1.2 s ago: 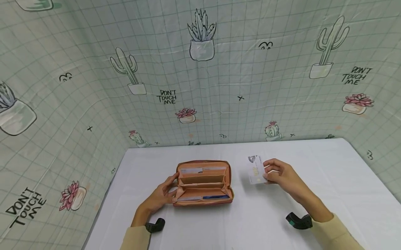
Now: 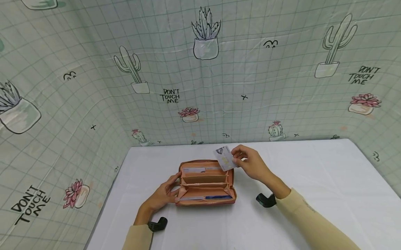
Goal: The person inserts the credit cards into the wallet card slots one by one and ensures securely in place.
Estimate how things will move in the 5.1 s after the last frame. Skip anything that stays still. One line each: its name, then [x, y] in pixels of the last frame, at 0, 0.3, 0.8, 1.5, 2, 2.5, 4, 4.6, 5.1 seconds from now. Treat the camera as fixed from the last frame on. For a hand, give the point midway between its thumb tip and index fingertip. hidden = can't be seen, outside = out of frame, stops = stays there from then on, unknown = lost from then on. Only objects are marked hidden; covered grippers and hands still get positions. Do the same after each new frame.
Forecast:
silver credit card: [226, 158] [220, 160] [218, 162] [217, 164] [218, 166] [218, 167] [217, 169] stops
right hand: [233, 157] [228, 158] [226, 159] [223, 160] [222, 164] [222, 163] [219, 166] stops

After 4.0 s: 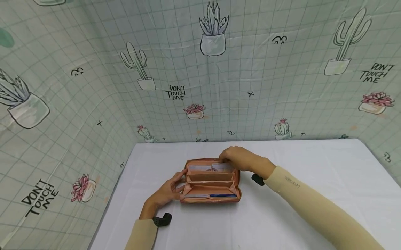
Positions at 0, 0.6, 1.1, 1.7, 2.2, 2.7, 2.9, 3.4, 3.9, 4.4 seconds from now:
right hand: [224, 164] [225, 164] [224, 165] [225, 168] [225, 170] [225, 171] [225, 170] [252, 172] [288, 187] unknown

